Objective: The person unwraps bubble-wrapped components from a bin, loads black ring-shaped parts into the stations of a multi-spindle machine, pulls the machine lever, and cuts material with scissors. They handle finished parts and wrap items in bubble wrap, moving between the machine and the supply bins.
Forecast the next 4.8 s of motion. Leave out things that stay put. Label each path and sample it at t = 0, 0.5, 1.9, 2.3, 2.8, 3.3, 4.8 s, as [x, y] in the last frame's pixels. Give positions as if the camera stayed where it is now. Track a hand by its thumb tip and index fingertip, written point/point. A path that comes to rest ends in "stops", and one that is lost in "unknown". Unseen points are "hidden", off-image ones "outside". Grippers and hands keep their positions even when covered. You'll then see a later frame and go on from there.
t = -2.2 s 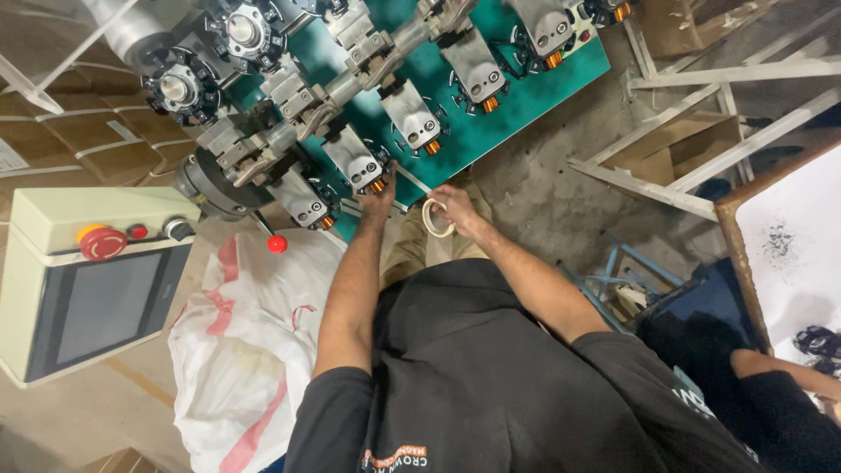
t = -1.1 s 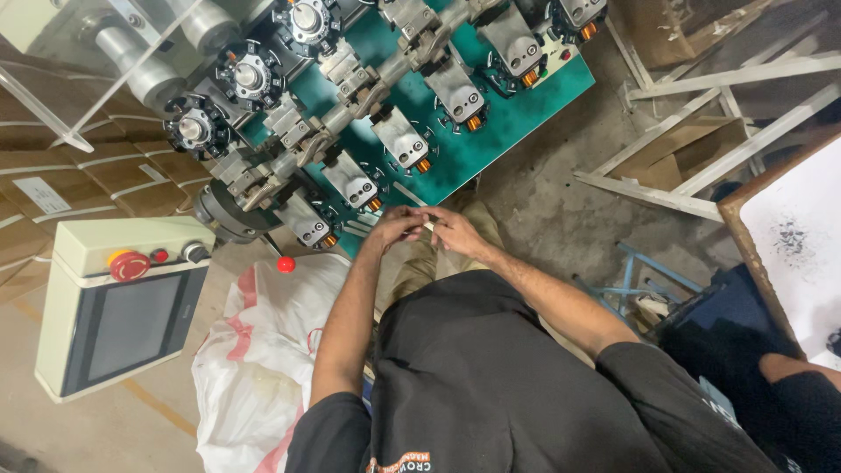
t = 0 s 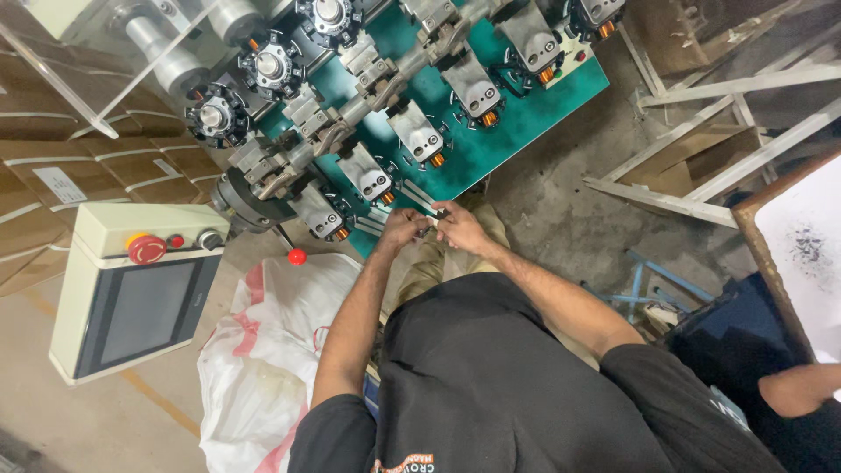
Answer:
roll of masking tape: [440, 233] [450, 242] [441, 246] [456, 244] [470, 148] [428, 85] [428, 85]
black-handled scissors: [513, 78] [513, 78] [513, 78] [513, 78] [513, 78] [480, 110] [496, 119]
strip of masking tape: [430, 221] [413, 220] [399, 215] stops
left hand: [441, 214]/[432, 218] [408, 189]/[391, 190] [396, 200]/[387, 200] [386, 190]/[375, 191] [345, 266]/[344, 281] [356, 267]/[364, 273] outside
right hand: [432, 217]/[425, 202] [435, 209]/[429, 210] [419, 227]/[420, 228] [434, 214]/[429, 216] [449, 166]/[450, 143] [469, 113]/[493, 117] [486, 124]/[509, 131]

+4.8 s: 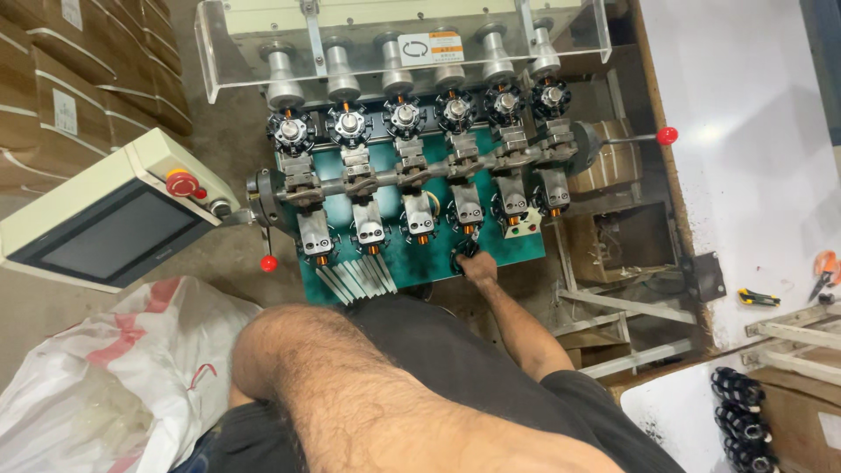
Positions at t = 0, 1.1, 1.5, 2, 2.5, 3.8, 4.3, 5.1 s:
left hand: outside outside outside/[510, 468] outside/[539, 465] [455, 451]/[527, 444] [391, 471]/outside [432, 448]/[477, 472] [490, 400]/[624, 436]

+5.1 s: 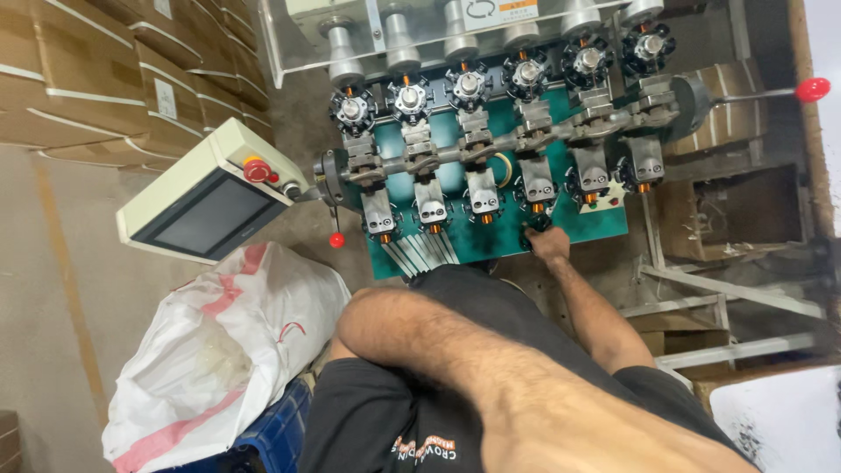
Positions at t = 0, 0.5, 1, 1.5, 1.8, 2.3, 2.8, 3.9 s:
black-handled scissors: [537, 223] [599, 300] [716, 133] [673, 111] [672, 113] [677, 117] stops
left hand: [558, 422]/outside [531, 264]/[561, 274] [640, 142]/[644, 129] [614, 78]/[602, 81] [599, 60]/[596, 63] [589, 90]/[586, 88] [581, 70]/[579, 66] [593, 64]/[592, 64]
right hand: [521, 222]/[538, 234] [613, 326]/[621, 320] [713, 162]/[751, 136] [689, 128]/[703, 112] [694, 128]/[703, 114] [701, 130]/[705, 116] [702, 131]/[709, 117] [701, 135]/[704, 123]

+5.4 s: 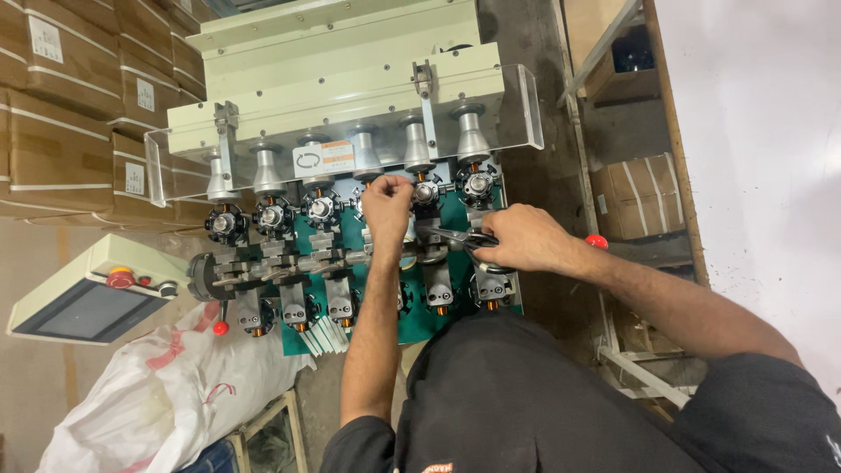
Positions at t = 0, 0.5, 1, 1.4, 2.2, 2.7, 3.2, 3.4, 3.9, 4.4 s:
black-handled scissors: [464, 239] [459, 236] [393, 244] [432, 255] [333, 254] [374, 260] [320, 264] [275, 263] [293, 274] [262, 263]
left hand: [408, 186]/[408, 185] [406, 220]/[406, 210] [374, 197]/[374, 195] [370, 221]/[373, 214] [337, 194]/[338, 190] [326, 229]/[326, 224] [298, 220]/[294, 224] [307, 222]/[307, 223] [294, 224]/[296, 219] [257, 228]/[252, 228]
right hand: [481, 256]/[496, 242] [476, 251]/[493, 236] [418, 255]/[437, 240] [463, 265]/[479, 249] [377, 262]/[394, 244] [418, 257]/[437, 242] [372, 270]/[388, 245] [334, 272]/[358, 246] [353, 284]/[372, 263] [321, 272]/[337, 248]

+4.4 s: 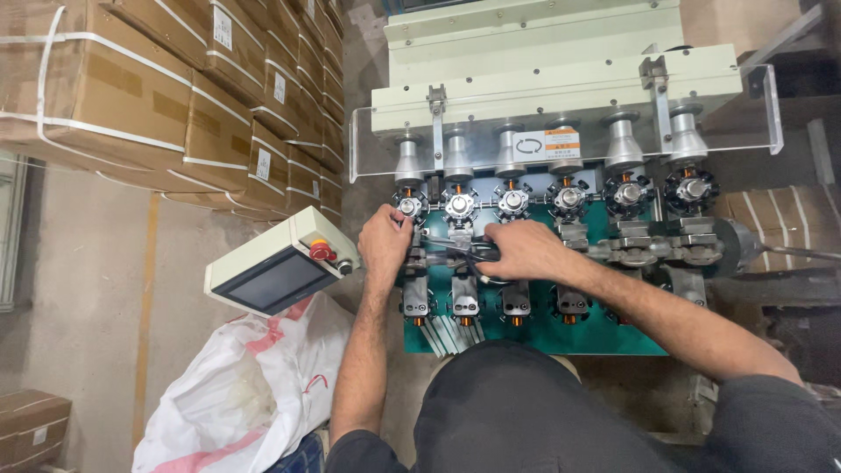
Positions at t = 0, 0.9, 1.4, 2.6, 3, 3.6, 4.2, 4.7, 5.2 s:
black-handled scissors: [470, 248] [472, 282] [580, 354] [548, 286] stops
black ring-shaped stator with copper coil: [417, 310] [417, 310] [417, 310] [413, 306] [415, 310] [439, 335] [449, 339] [470, 347] [476, 350]
left hand: [409, 220]/[402, 220] [396, 221]/[402, 217] [375, 219]/[377, 210] [401, 262]/[413, 254] [408, 264]/[420, 264] [453, 328]/[444, 315] [462, 323]/[459, 321] [473, 327]/[471, 318] [453, 314]/[471, 313]
right hand: [484, 268]/[496, 246] [488, 292]/[497, 279] [585, 358]/[596, 354] [438, 269]/[418, 283] [441, 266]/[417, 289] [461, 308]/[461, 316] [466, 306]/[465, 299] [473, 311]/[467, 303] [484, 336]/[481, 328]

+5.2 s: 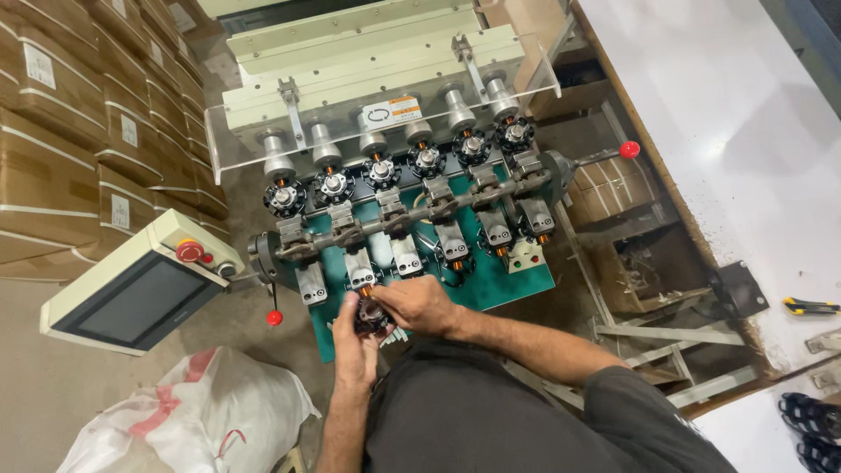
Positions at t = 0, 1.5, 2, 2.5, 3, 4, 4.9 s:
black ring-shaped stator with copper coil: [372, 314] [342, 335] [354, 319] [380, 342] [380, 296] stops
black ring-shaped stator with copper coil: [363, 279] [363, 279] [363, 279] [363, 279] [366, 291] [387, 324] [349, 326]
left hand: [348, 296]/[367, 292] [366, 342]/[358, 321] [374, 335]/[345, 308] [388, 340]/[391, 328] [338, 284]/[357, 274] [396, 340]/[389, 314] [355, 315]/[350, 307]
right hand: [379, 303]/[373, 294] [397, 328]/[405, 334] [386, 331]/[368, 304] [391, 349]/[395, 335] [394, 283]/[385, 297] [390, 298]/[393, 321] [394, 322]/[387, 317]

